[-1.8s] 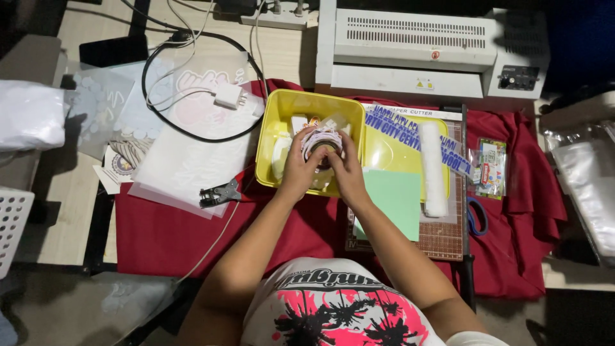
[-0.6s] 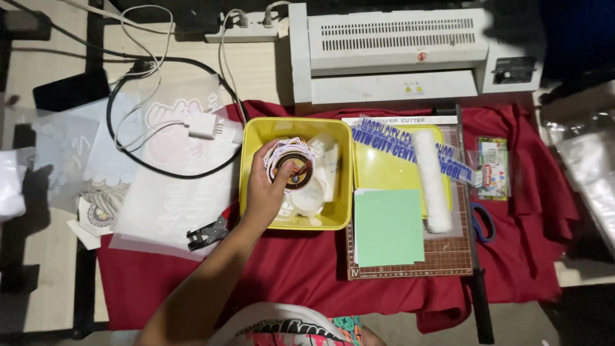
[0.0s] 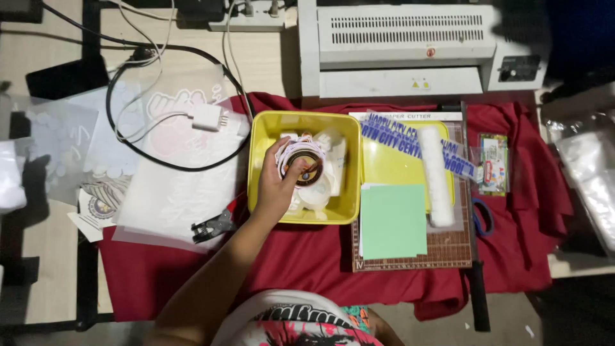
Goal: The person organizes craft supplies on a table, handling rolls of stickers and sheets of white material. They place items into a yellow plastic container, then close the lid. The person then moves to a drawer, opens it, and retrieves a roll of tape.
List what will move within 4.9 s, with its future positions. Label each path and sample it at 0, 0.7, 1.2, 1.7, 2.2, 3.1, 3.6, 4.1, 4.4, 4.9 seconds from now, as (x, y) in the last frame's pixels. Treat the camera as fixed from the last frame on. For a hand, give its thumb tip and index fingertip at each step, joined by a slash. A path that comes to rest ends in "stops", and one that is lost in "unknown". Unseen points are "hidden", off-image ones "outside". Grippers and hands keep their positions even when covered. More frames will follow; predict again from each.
stack of round printed stickers: (301, 162) (331, 172) (463, 219) (485, 219) (502, 209) (435, 168) (428, 155) (425, 161) stops
curled translucent white sheet: hidden hidden hidden hidden hidden hidden hidden (335, 146) (330, 155) (374, 132)
left hand: (301, 163)/(289, 140) (325, 170)/(315, 145) (422, 211)/(418, 183) (440, 215)/(438, 189) (437, 208)/(439, 180) (310, 150)/(307, 137) (359, 159)/(349, 139) (331, 174)/(330, 159) (326, 186)/(325, 181) (342, 152)/(332, 133)

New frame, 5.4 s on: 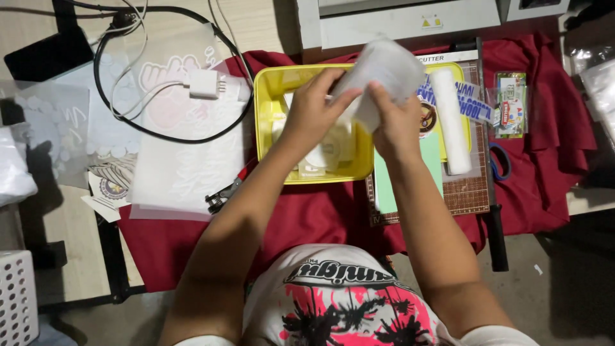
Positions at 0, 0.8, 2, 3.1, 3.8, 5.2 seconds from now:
curled translucent white sheet: (381, 82) (370, 128) (407, 160) (401, 175) stops
small transfer sheet with white circle: (322, 154) (319, 93) (280, 127) (372, 164) (442, 151) (398, 200)
long transfer strip with white lettering: (311, 131) (311, 131) (311, 131) (313, 123) (259, 107) (413, 151)
left hand: (351, 87)/(338, 77) (293, 95)/(291, 92) (258, 134)/(255, 132) (330, 123)/(331, 117) (242, 92)/(247, 78) (289, 107)/(299, 99)
right hand: (378, 83)/(385, 68) (367, 120)/(365, 99) (416, 149)/(420, 140) (391, 157)/(390, 152) (477, 144)/(475, 145) (402, 160)/(400, 161)

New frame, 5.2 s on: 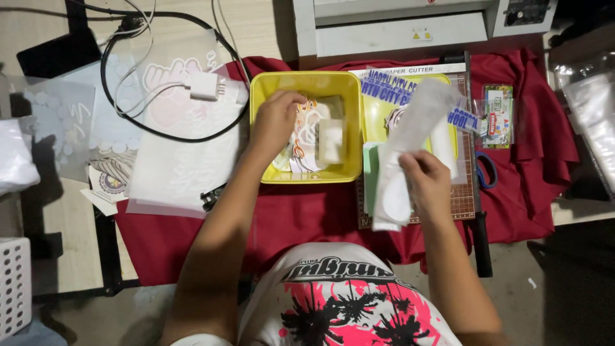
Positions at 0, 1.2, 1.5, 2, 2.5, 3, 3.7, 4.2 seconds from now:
small transfer sheet with white circle: (397, 200) (417, 203) (417, 205) (424, 199) (323, 159) (319, 148) (313, 128) (313, 128)
long transfer strip with white lettering: (411, 149) (441, 145) (442, 148) (451, 143) (314, 109) (326, 115) stops
stack of translucent round-logo transfer sheets: hidden (330, 136) (324, 143) (316, 93) (236, 102) (268, 108) (427, 159) (419, 157)
left hand: (295, 105)/(304, 98) (335, 128)/(335, 118) (332, 125)/(333, 117) (314, 80)/(317, 73) (225, 105)/(234, 106) (253, 113)/(255, 105) (281, 127)/(279, 124) (288, 134)/(284, 109)
right hand: (402, 158)/(399, 159) (427, 166)/(425, 166) (429, 167)/(427, 167) (439, 161)/(436, 160) (313, 121)/(320, 115) (313, 114)/(316, 96) (426, 161)/(430, 148) (420, 160)/(419, 149)

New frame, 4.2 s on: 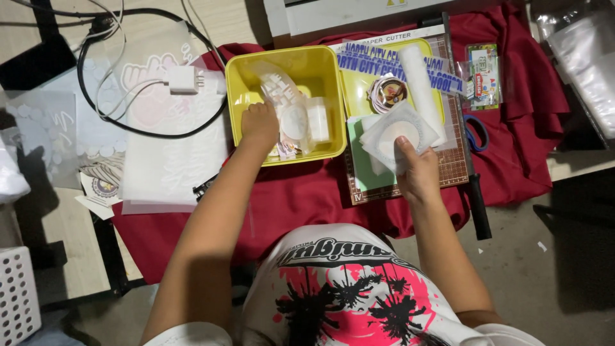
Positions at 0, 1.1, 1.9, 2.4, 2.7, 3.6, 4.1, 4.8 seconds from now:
stack of translucent round-logo transfer sheets: (400, 137) (310, 124) (323, 116) (331, 127) (330, 125) (335, 117) (327, 123) (335, 120)
left hand: (271, 127)/(263, 101) (300, 128)/(310, 117) (304, 124)/(314, 101) (314, 134)/(310, 132) (304, 125)/(317, 117) (304, 126)/(300, 134) (304, 129)/(296, 139) (299, 126)/(289, 103)
right hand: (400, 140)/(400, 129) (326, 131)/(336, 115) (316, 146)/(320, 122) (338, 122)/(345, 112) (349, 112)/(348, 116) (393, 94)/(385, 93) (367, 107)/(364, 106) (390, 100)/(390, 93)

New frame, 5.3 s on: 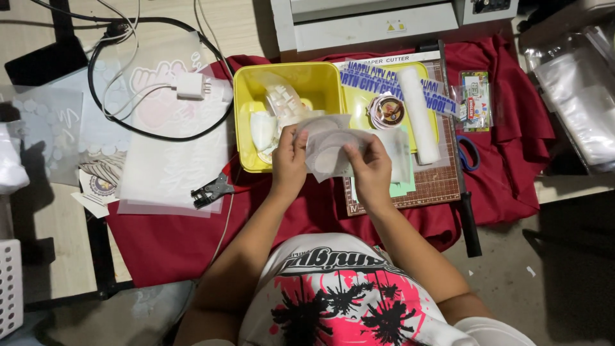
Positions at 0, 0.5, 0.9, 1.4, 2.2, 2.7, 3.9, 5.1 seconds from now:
stack of translucent round-logo transfer sheets: (331, 147) (327, 147) (325, 149) (306, 128) (301, 118) (295, 110) (300, 118) (303, 122)
left hand: (307, 134)/(309, 129) (305, 137)/(302, 115) (305, 141)/(299, 122) (286, 122)/(278, 106) (279, 111)/(282, 101) (271, 106)/(262, 93) (275, 105)/(275, 104) (280, 108)/(281, 104)
right hand: (347, 147)/(349, 138) (347, 156)/(350, 131) (347, 155)/(346, 137) (329, 128)/(324, 118) (325, 120)/(316, 110) (328, 117)/(328, 112) (323, 121)/(319, 114) (324, 122)/(318, 114)

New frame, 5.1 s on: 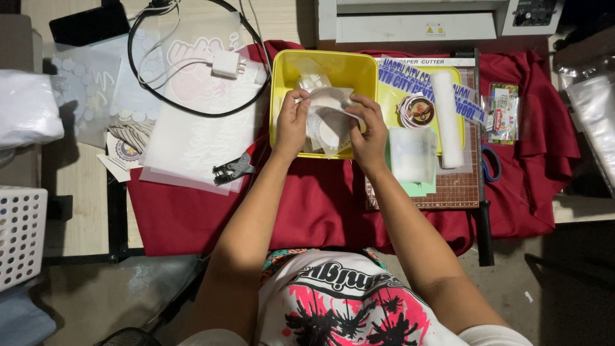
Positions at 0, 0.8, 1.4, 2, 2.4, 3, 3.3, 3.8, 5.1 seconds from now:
stack of translucent round-logo transfer sheets: (330, 117) (331, 119) (340, 106) (334, 107) (327, 114) (333, 109) (328, 109) (329, 114) (328, 108)
left hand: (308, 101)/(309, 97) (311, 104)/(314, 99) (305, 97)/(306, 87) (305, 101)/(308, 88) (303, 102)/(297, 88) (305, 103)/(308, 90) (304, 102)/(296, 88) (305, 105)/(313, 96) (303, 100)/(297, 87)
right hand: (351, 120)/(348, 112) (350, 117)/(350, 109) (372, 104)/(384, 94) (363, 113)/(364, 102) (352, 127)/(355, 116) (359, 113)/(362, 104) (362, 124)/(370, 110) (354, 109)/(357, 103) (364, 118)/(370, 105)

